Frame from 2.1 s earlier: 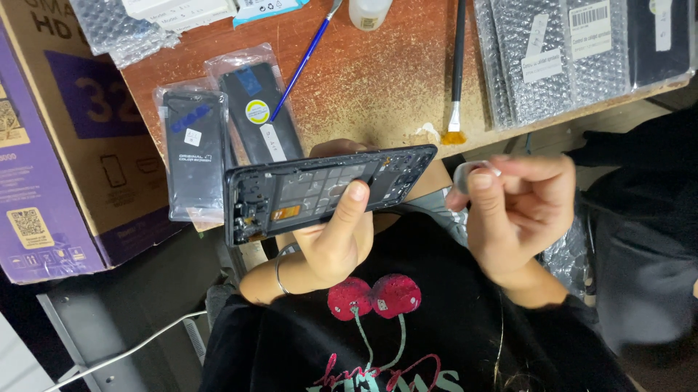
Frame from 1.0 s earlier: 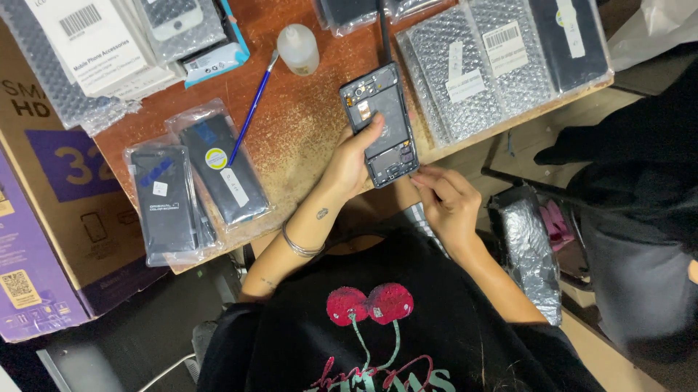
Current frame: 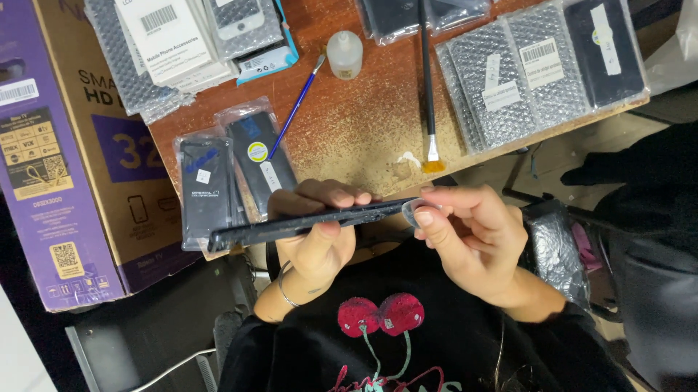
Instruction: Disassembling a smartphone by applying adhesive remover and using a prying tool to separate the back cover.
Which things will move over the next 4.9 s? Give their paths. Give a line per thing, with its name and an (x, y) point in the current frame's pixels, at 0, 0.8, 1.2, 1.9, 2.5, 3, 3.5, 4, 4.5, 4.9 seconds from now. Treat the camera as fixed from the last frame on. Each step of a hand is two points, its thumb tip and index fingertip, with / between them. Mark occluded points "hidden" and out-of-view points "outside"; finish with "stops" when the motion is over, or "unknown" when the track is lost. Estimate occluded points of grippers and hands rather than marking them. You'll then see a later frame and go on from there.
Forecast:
dark smartphone frame with exposed internals: (316, 223) (300, 234) (300, 230) (300, 220) (295, 226) (302, 222) (296, 219) (293, 229) stops
small round metal prying tool: (416, 212) (381, 207) (374, 205) (388, 209) hidden hidden hidden hidden hidden hidden
left hand: (331, 225)/(319, 210) (311, 235)/(306, 224) (313, 230)/(310, 219) (324, 218)/(316, 207) (327, 219)/(344, 208) (339, 217)/(355, 203) (330, 217)/(346, 200) (326, 227)/(337, 216) (327, 225)/(335, 210) (331, 223)/(345, 208)
right hand: (416, 213)/(421, 193) (385, 205)/(387, 186) (380, 204)/(385, 185) (392, 213)/(400, 187) (382, 221)/(396, 204) (383, 217)/(391, 199) (373, 212)/(380, 197) (387, 224)/(393, 209) (382, 218)/(386, 205) (381, 215)/(386, 202)

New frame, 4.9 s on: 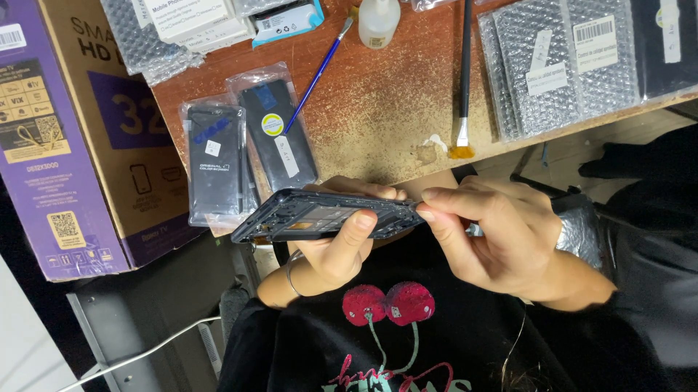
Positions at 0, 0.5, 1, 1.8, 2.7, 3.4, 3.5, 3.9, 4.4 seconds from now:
dark smartphone frame with exposed internals: (327, 216) (330, 220) (334, 241) (344, 258) (339, 235) (342, 229) (343, 228) (347, 229) (348, 232)
small round metal prying tool: hidden hidden (423, 228) (419, 226) (416, 224) (412, 223) (412, 223) (429, 233) (428, 243)
left hand: (368, 215)/(382, 198) (374, 217)/(385, 208) (385, 232)/(391, 239) (397, 247)/(388, 224) (395, 226)/(396, 230) (401, 228)/(407, 224) (400, 228)/(403, 222) (391, 240)/(391, 229) (394, 245)/(404, 236)
right hand: (425, 210)/(433, 196) (417, 214)/(424, 198) (432, 230)/(442, 214) (427, 227)/(434, 214) (425, 223)/(429, 205) (425, 221)/(430, 200) (424, 221)/(430, 200) (438, 232)/(444, 208) (435, 252)/(443, 230)

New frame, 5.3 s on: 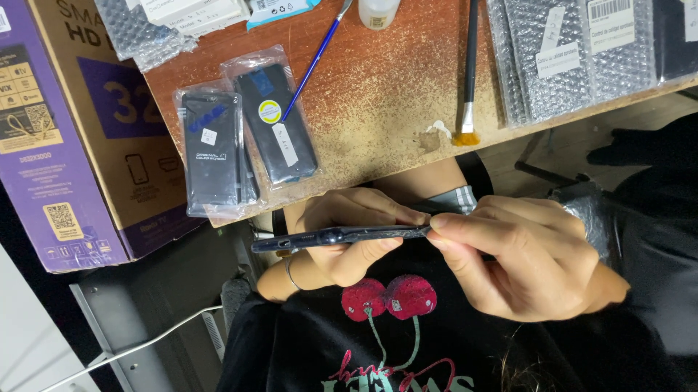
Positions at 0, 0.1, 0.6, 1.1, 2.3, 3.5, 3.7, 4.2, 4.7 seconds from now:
dark smartphone frame with exposed internals: (340, 236) (339, 235) (340, 223) (349, 221) (356, 196) (342, 196) (346, 194) (349, 189) (347, 187)
small round metal prying tool: (425, 231) (422, 230) (411, 225) (413, 222) (411, 213) (383, 204) (388, 208) (389, 197) (390, 195)
left hand: (395, 236)/(406, 231) (393, 232)/(400, 231) (396, 229)/(408, 234) (399, 232)/(394, 221) (392, 207)/(391, 191) (372, 207)/(380, 185) (375, 204)/(376, 183) (379, 200)/(379, 178) (379, 198)/(378, 174)
right hand: (439, 240)/(444, 220) (437, 239)/(440, 216) (424, 220)/(433, 201) (423, 224)/(432, 202) (440, 238)/(420, 220) (396, 204)/(386, 191) (403, 212)/(392, 197) (409, 198)/(396, 190) (404, 198)/(397, 179)

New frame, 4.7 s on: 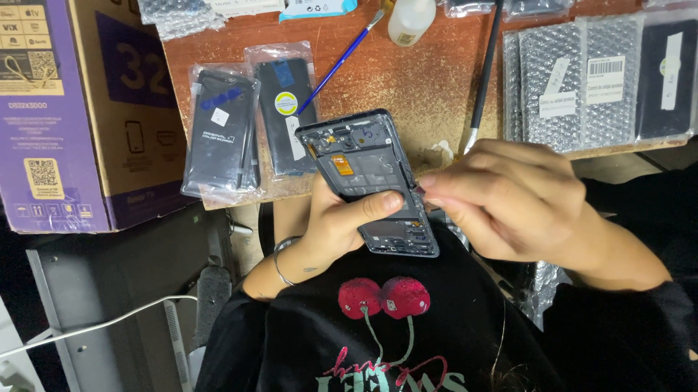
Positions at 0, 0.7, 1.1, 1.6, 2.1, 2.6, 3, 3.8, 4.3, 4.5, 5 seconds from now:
dark smartphone frame with exposed internals: (368, 183) (369, 201) (373, 196) (377, 194) (386, 188) (391, 179) (395, 179) (405, 177) (394, 190) stops
small round metal prying tool: (420, 193) (428, 196) (429, 187) (429, 166) (437, 152) (426, 151) (431, 154) (390, 162) (388, 154) (399, 155) (408, 158)
left hand: (398, 197)/(398, 176) (404, 219)/(415, 195) (407, 211)/(412, 189) (410, 205)/(412, 174) (411, 200)/(414, 171) (413, 193)/(410, 175) (416, 194)/(411, 176) (419, 198)/(411, 175) (365, 185)/(425, 187) (354, 184)/(412, 212) (372, 189)/(412, 128)
right hand: (432, 197)/(429, 179) (435, 182)/(443, 172) (440, 184)/(447, 171) (443, 160)/(450, 147) (449, 149)/(467, 134) (442, 144)/(452, 137) (449, 147)/(460, 140) (402, 158)/(407, 152) (398, 151)/(405, 138) (404, 161)/(415, 135) (419, 145)/(426, 131)

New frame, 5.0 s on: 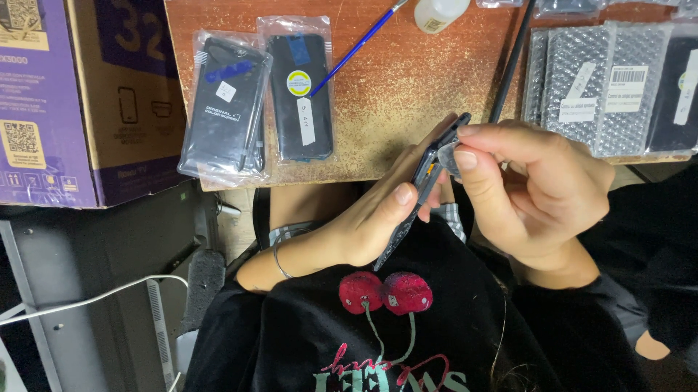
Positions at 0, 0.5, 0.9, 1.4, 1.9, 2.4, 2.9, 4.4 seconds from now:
dark smartphone frame with exposed internals: (423, 185) (426, 189) (421, 198) (414, 214) (425, 214) (418, 209) (417, 203) (424, 201)
small round metal prying tool: (450, 158) (455, 156) (457, 149) (447, 158) (471, 159) (465, 155) (457, 149) (468, 146)
left hand: (409, 188)/(447, 124) (417, 188)/(453, 131) (408, 183)/(456, 187) (403, 183)/(448, 218) (413, 189)/(454, 221) (407, 169)/(452, 211) (409, 169)/(450, 212) (411, 177)/(460, 203)
right hand: (465, 145)/(474, 131) (467, 144)/(475, 129) (476, 140)/(479, 131) (457, 151)/(462, 148) (488, 137)/(490, 138) (478, 145)/(479, 142) (469, 143)/(473, 131) (480, 138)/(480, 130)

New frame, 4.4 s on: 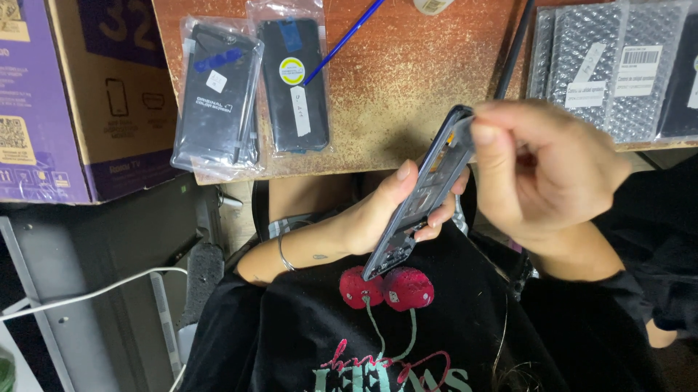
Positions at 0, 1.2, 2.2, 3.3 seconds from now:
dark smartphone frame with exposed internals: (421, 193) (432, 185) (422, 193) (386, 142)
small round metal prying tool: (466, 134) (466, 162) (447, 161) (495, 90)
left hand: (406, 168)/(458, 194) (415, 189)/(463, 105) (402, 168)/(453, 194) (345, 111)/(427, 118)
right hand: (479, 126)/(478, 117) (479, 145)/(487, 132) (460, 160)/(463, 144) (490, 92)/(502, 72)

